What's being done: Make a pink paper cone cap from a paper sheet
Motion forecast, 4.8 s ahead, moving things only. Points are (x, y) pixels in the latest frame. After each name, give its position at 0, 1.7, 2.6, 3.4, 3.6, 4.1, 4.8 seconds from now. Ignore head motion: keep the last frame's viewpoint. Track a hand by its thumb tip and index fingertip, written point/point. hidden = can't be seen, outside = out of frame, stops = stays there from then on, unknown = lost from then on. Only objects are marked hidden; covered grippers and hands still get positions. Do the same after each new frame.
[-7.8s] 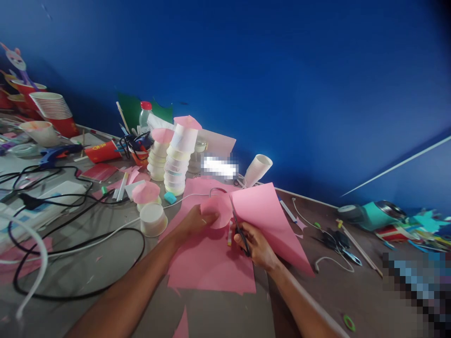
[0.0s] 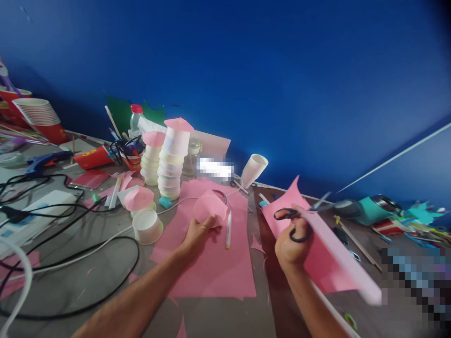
black-handled scissors: (304, 215) (261, 213) (236, 228) (228, 233) stops
pink paper circle: (211, 209) (180, 188) (209, 210) stops
large pink paper sheet: (319, 241) (242, 245) stops
left hand: (218, 214)/(218, 224) (194, 194)/(192, 201) (221, 218)/(221, 231) stops
right hand: (306, 214)/(296, 204) (269, 222)/(251, 218) (232, 230)/(226, 233) (227, 241)/(228, 244) stops

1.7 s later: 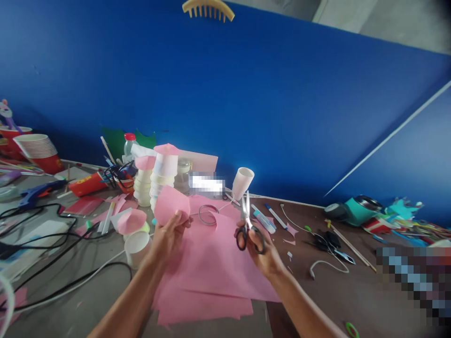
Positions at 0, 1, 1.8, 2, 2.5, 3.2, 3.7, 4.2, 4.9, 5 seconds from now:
black-handled scissors: (248, 224) (228, 242) (222, 248) stops
pink paper circle: (172, 207) (202, 226) stops
left hand: (184, 211)/(184, 219) (214, 233)/(215, 246) (215, 231)/(214, 245) (215, 232)/(214, 246) (214, 232)/(215, 247) (216, 232)/(216, 247) (215, 231)/(213, 248) stops
right hand: (254, 233)/(240, 230) (223, 244)/(219, 248) (221, 256)/(222, 259) (221, 255)/(220, 258) (222, 255)/(219, 258) (223, 256)/(220, 258) (226, 258)/(219, 258) stops

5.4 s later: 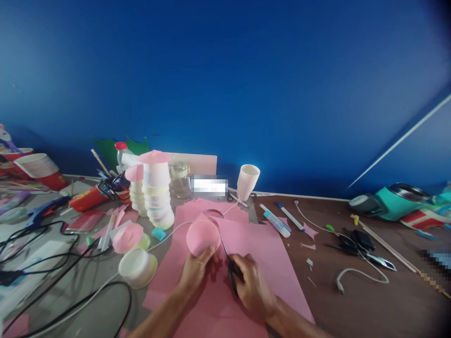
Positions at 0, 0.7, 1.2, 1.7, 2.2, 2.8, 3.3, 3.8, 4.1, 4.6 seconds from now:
left hand: (215, 244)/(216, 263) (210, 237)/(208, 259) (210, 238)/(208, 258) (213, 239)/(212, 264) (216, 242)/(215, 266) stops
right hand: (235, 272)/(227, 274) (233, 272)/(225, 274) (227, 272)/(227, 274) (226, 272)/(226, 275) (225, 270)/(226, 275) (223, 270)/(227, 276) (224, 267)/(227, 274) (225, 267)/(226, 274) stops

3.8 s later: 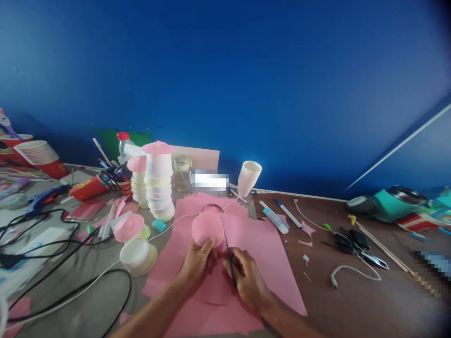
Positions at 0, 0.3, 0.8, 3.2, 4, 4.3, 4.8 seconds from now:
left hand: (217, 235)/(215, 258) (217, 235)/(216, 256) (217, 235)/(216, 256) (218, 236)/(215, 250) (220, 239)/(221, 252) (217, 237)/(217, 252) (220, 240)/(221, 251)
right hand: (223, 259)/(224, 266) (225, 259)/(223, 265) (226, 259)/(223, 262) (223, 262)/(221, 252) (223, 257)/(219, 257) stops

